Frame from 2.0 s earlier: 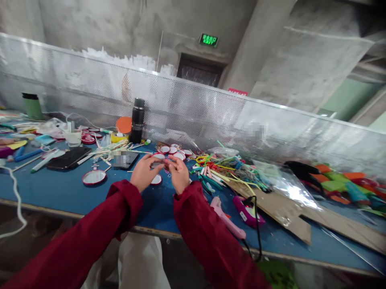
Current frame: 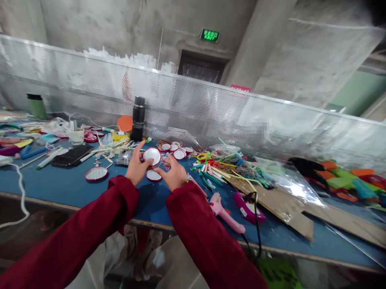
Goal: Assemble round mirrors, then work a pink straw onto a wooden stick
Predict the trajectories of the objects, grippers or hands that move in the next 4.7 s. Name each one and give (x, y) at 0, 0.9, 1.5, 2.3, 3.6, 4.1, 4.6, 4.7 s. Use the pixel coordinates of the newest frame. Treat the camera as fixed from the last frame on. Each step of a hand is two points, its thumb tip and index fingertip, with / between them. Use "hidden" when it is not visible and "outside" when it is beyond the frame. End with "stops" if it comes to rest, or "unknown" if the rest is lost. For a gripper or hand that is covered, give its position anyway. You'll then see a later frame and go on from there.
round mirror with red rim: (151, 157) (158, 166) (159, 168) (150, 159) (158, 166) (158, 167) (151, 171) (151, 172)
left hand: (153, 159)/(148, 145) (156, 163)/(158, 161) (159, 163)/(158, 165) (150, 154)/(147, 157) (155, 156)/(157, 157) (156, 157)/(152, 159) (148, 149)/(149, 163) (146, 148)/(148, 163)
right hand: (155, 168)/(164, 153) (153, 174)/(161, 155) (152, 178)/(159, 160) (150, 172)/(152, 173) (160, 164)/(160, 163) (159, 163)/(161, 165) unknown

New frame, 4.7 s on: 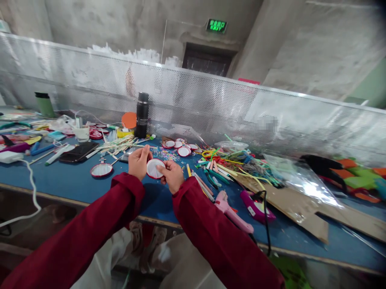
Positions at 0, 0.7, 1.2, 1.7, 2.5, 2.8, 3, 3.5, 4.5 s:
round mirror with red rim: (156, 169) (158, 167) (164, 162) (161, 164) (181, 152) (180, 147) (179, 144) (177, 152) (165, 160)
left hand: (150, 145)/(153, 160) (152, 148)/(154, 155) (160, 157)/(159, 160) (158, 148)/(157, 151) (172, 140)/(170, 142) (186, 193)/(180, 187) (184, 186)/(180, 186) (170, 168)/(168, 171) (168, 153)/(167, 155)
right hand: (156, 163)/(158, 167) (161, 163)/(162, 165) (165, 162)/(166, 163) (165, 163)/(167, 165) (184, 154)/(183, 153) unknown

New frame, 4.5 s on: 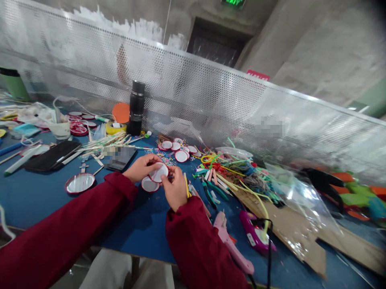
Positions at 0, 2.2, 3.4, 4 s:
round mirror with red rim: (159, 172) (154, 167) hidden (150, 179)
right hand: (163, 174)/(166, 168) (165, 160)/(166, 162) (166, 163)/(166, 165) (159, 174)/(162, 175)

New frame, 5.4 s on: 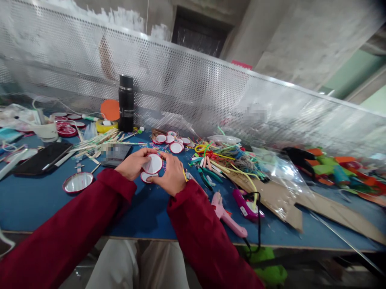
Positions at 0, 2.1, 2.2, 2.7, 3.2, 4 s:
round mirror with red rim: (152, 164) hidden (149, 155) (148, 151) (145, 150) (144, 152)
right hand: (147, 178)/(160, 154) (148, 171)/(149, 172) (148, 171)/(149, 171) (150, 169)/(148, 167) (157, 164)/(156, 159) (169, 150)/(168, 150)

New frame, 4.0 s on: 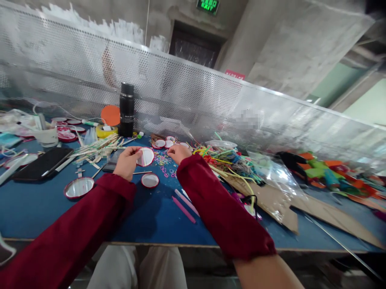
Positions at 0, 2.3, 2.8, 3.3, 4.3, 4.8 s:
round mirror with red rim: (145, 157) (155, 181) (153, 173) (150, 177) (147, 176) (149, 173)
left hand: (147, 149)/(143, 150) (162, 174)/(159, 173) (155, 167)/(158, 163) (163, 167)/(157, 170) (159, 166)/(156, 168) unknown
right hand: (169, 155)/(168, 155) (170, 146)/(171, 149) (165, 162)/(167, 162) (164, 162)/(166, 164) (159, 164)/(162, 168) (160, 168)/(157, 168)

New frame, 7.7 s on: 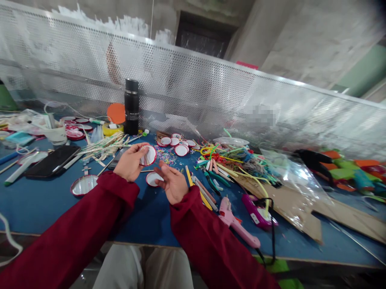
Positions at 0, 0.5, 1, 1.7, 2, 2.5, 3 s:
right hand: (161, 165)/(161, 165) (166, 165)/(165, 172) (165, 167)/(165, 175) (167, 165)/(168, 175) (168, 165)/(166, 172) (166, 165)/(164, 170) (164, 166)/(164, 174)

